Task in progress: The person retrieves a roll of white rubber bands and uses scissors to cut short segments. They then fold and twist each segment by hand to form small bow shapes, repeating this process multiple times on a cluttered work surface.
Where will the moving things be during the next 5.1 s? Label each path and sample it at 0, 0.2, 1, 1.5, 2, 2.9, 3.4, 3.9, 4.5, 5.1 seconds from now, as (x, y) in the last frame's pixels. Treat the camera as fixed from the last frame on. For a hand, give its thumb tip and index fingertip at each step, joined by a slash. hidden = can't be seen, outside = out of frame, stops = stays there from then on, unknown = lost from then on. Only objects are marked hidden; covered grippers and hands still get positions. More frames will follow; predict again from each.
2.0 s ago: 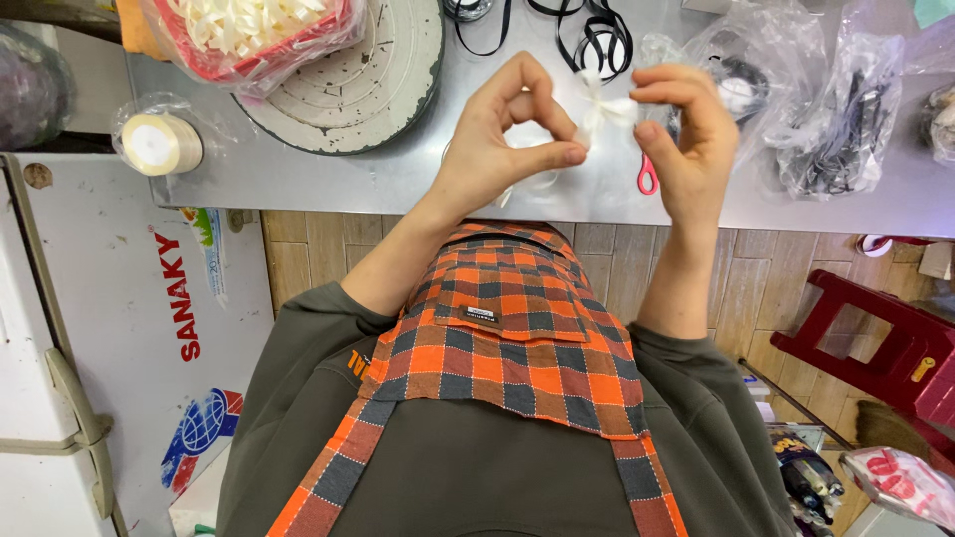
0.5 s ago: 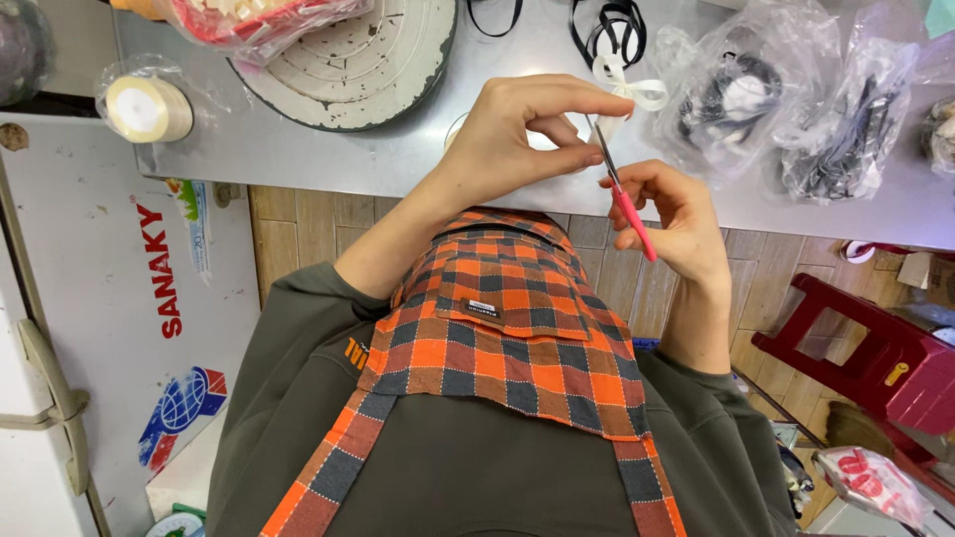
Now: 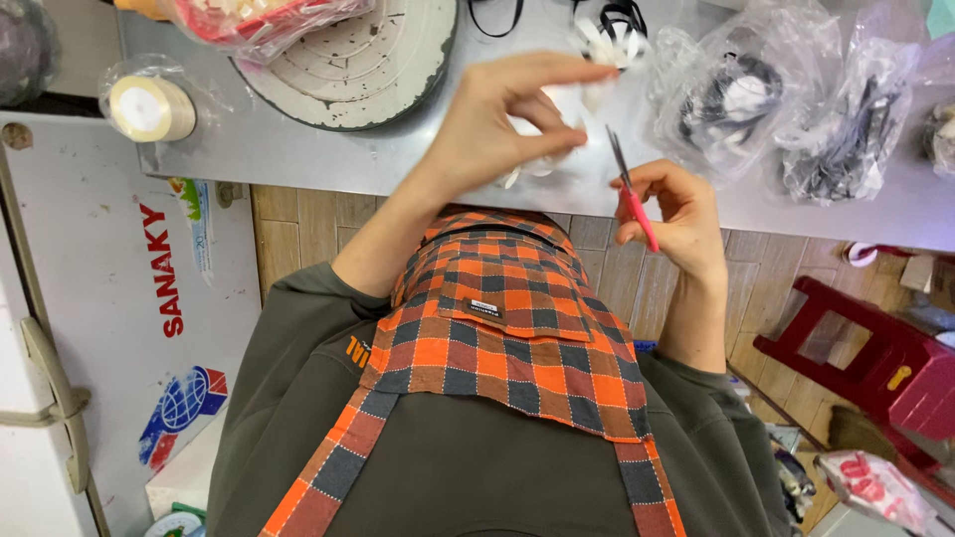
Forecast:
red-handled scissors: (631, 194) (604, 182) (594, 179) stops
white ribbon bow: hidden hidden (556, 107) (609, 94) (587, 109) (659, 108) (654, 106) (628, 117) (639, 175) (636, 141)
left hand: (572, 140)/(595, 71) (428, 10)/outside (553, 99)/(551, 23) (573, 99)/(558, 125) (580, 109)/(550, 127) (588, 93)/(609, 101) (630, 107)/(646, 91) (611, 115)/(631, 95) (587, 169)/(600, 163) (598, 156)/(616, 127)
right hand: (610, 236)/(619, 183) (600, 213)/(610, 176) (551, 143)/(563, 115) (677, 73)/(682, 40) (601, 128)/(593, 130) (745, 130)/(718, 135) (656, 128)/(667, 117) (616, 160)/(637, 121) (735, 202)/(693, 193) (655, 166)/(661, 149)

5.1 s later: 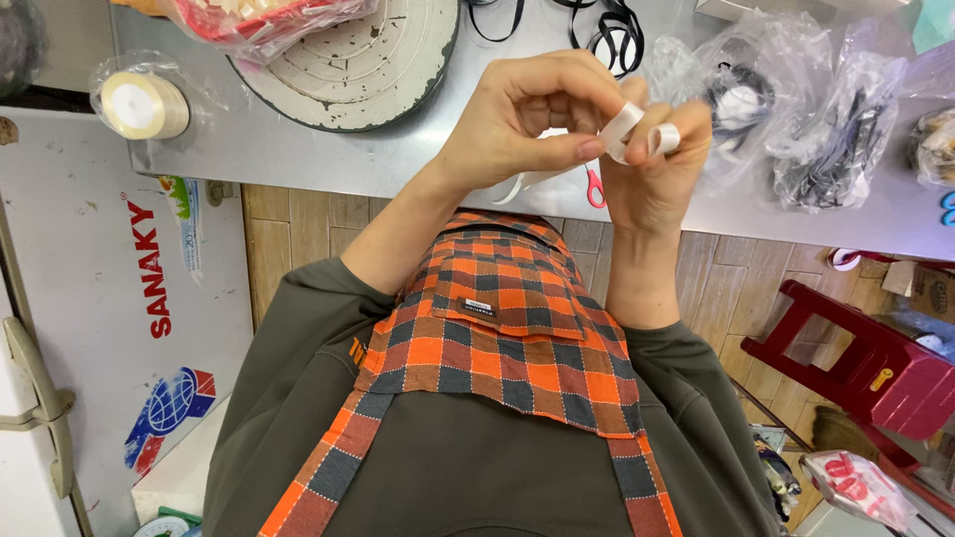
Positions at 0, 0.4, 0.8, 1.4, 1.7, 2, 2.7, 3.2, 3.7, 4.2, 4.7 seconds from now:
white ribbon bow: (634, 134) (637, 134) (609, 130) (608, 129) (609, 135) (600, 154) (629, 137) (609, 119) (631, 128) (628, 118) (631, 143)
left hand: (597, 148)/(615, 119) (609, 152)/(628, 131) (601, 155)/(612, 129) (600, 147)/(626, 120) (596, 137)/(591, 93) (597, 139)/(585, 96) (619, 135)/(623, 114) (560, 75)/(565, 86) (615, 148)/(593, 53) (603, 132)/(589, 60) (613, 143)/(594, 79)
right hand: (652, 159)/(658, 142) (647, 125)/(642, 122) (617, 136)/(605, 122) (610, 135)/(603, 119) (628, 136)/(615, 134) (599, 165)/(614, 150) (627, 133)/(655, 134) (654, 143)/(670, 131) (720, 132)/(738, 102) (617, 126)/(626, 112) (638, 153)/(629, 146)

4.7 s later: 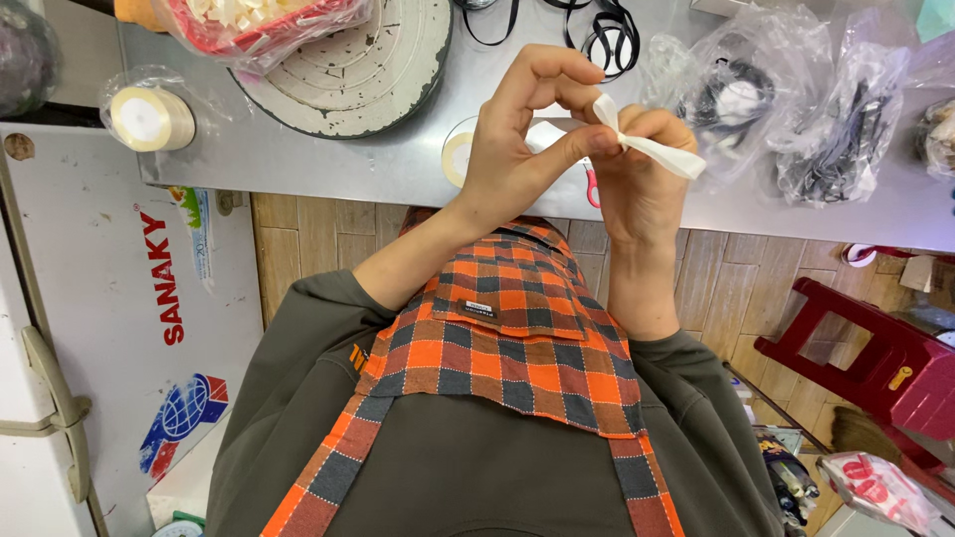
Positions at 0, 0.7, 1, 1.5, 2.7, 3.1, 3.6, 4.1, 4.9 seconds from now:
white ribbon bow: (630, 140) (650, 139) (654, 144) (613, 150) (626, 144) (611, 144) (622, 141) (610, 130) (617, 128)
left hand: (611, 140)/(591, 77) (602, 152)/(605, 103) (607, 161)/(635, 92) (596, 137)/(610, 113) (611, 130)/(613, 116) (597, 132)/(576, 132) (591, 155)/(571, 87) (581, 115)/(599, 88) (587, 113)/(574, 112)
right hand: (637, 150)/(628, 144) (644, 142)/(658, 138) (648, 145)/(660, 152) (607, 140)/(623, 146) (642, 129)/(649, 110) (639, 130)/(666, 135) (664, 117)/(690, 136) (624, 114)/(664, 163) (651, 115)/(683, 146)

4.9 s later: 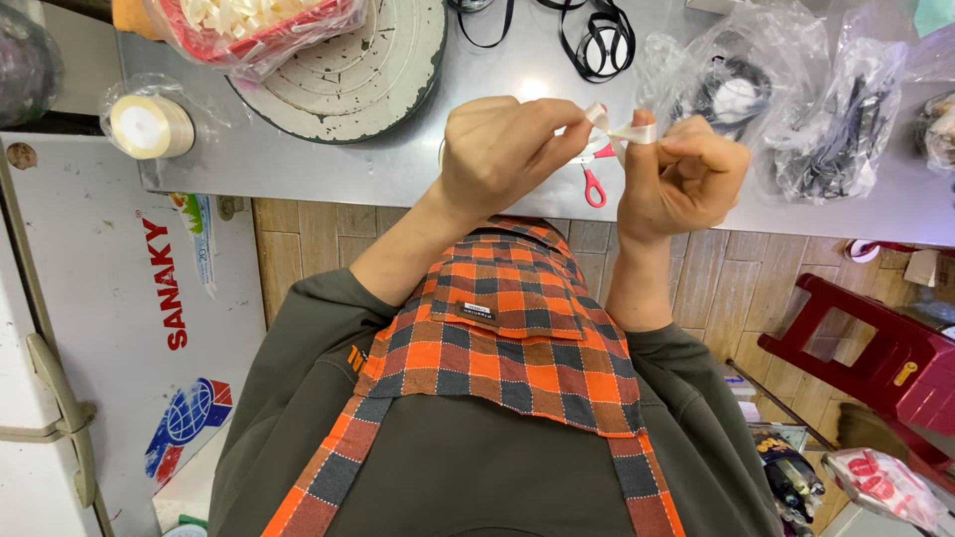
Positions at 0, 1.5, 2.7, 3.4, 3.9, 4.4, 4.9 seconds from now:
red-handled scissors: (592, 167) (592, 167) (606, 191) (586, 188) (590, 184) (567, 172) (579, 176)
white ribbon bow: (613, 130) (626, 102) (573, 52) (587, 89) hidden hidden hidden
white ribbon bow: hidden hidden hidden hidden hidden (496, 137) (602, 79)
left hand: (583, 116)/(570, 116) (596, 153)/(594, 105) (561, 136)/(579, 84) (562, 169)/(588, 120) (346, 28)/(320, 25) (510, 110)/(482, 29) (564, 106)/(561, 124)
right hand: (648, 117)/(680, 146) (618, 98)/(637, 97) (601, 206)/(599, 175) (581, 235)/(573, 195) (584, 212)/(587, 173) (569, 163)/(575, 133) (637, 72)/(644, 59)

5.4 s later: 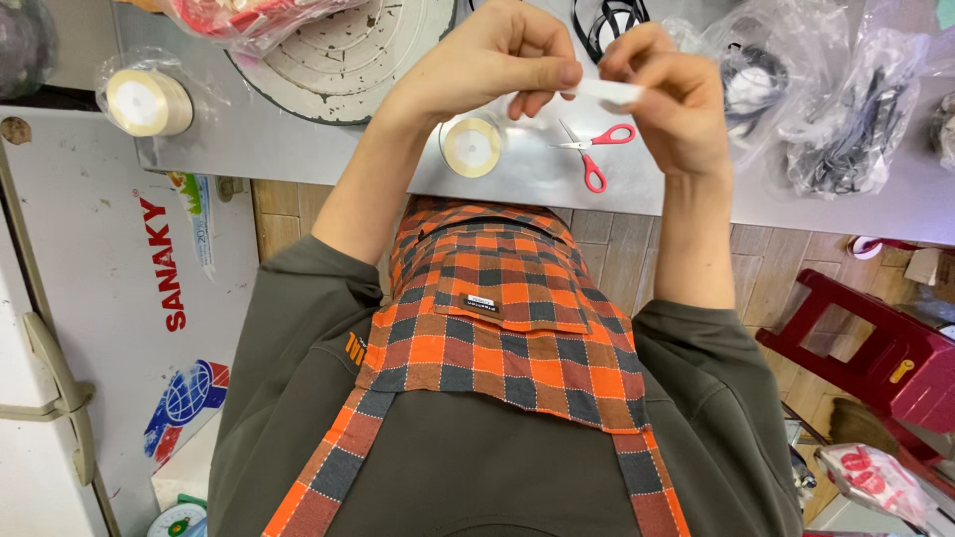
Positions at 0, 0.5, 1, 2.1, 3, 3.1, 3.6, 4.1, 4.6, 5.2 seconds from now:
white ribbon bow: (604, 91) (634, 82) (650, 76) (621, 110) (658, 118) (657, 110) (633, 112) (622, 87) (637, 103) (614, 101)
left hand: (580, 77)/(566, 92) (603, 73)/(615, 78) (622, 91)/(642, 64) (608, 138)/(626, 95) (637, 131)/(618, 90) (638, 129)/(638, 82) (627, 109)/(616, 99) (608, 89)/(588, 44) (627, 128)/(610, 51) (608, 106)/(588, 53)
right hand: (635, 101)/(627, 103) (677, 105)/(663, 101) (667, 96)/(665, 69) (636, 118)/(615, 103) (654, 105)/(687, 112) (657, 105)/(686, 113) (620, 122)/(644, 111) (667, 109)/(681, 101) (637, 127)/(665, 75) (606, 126)/(616, 93)

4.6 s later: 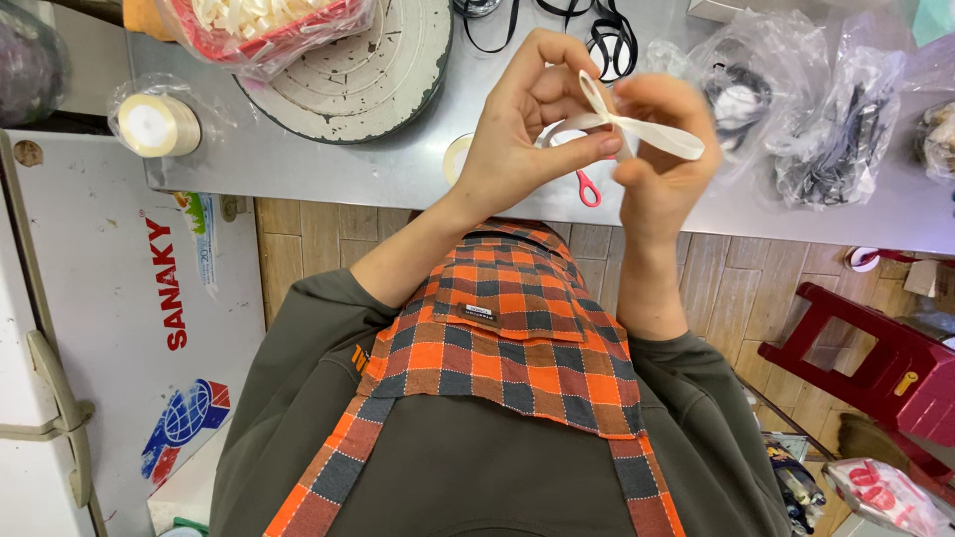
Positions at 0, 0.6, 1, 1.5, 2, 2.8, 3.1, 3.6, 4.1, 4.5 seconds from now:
white ribbon bow: (619, 122) (598, 121) (616, 133) (645, 114) (617, 130) (601, 131) (609, 133) (616, 138) (613, 134) (622, 131)
left hand: (611, 146)/(591, 75) (592, 126)/(571, 78) (592, 143)/(572, 103) (586, 173)/(604, 101) (591, 118)/(602, 95) (594, 103)/(599, 90) (597, 110)/(604, 97) (596, 127)/(610, 98) (583, 119)/(586, 100) (596, 142)/(590, 64)
right hand: (620, 145)/(645, 96) (593, 144)/(600, 113) (598, 136)/(614, 122) (644, 117)/(649, 117) (604, 129)/(627, 126) (616, 147)/(634, 124) (620, 131)/(629, 122) (629, 117)/(641, 93) (645, 134)/(654, 105) (655, 129)/(684, 124)

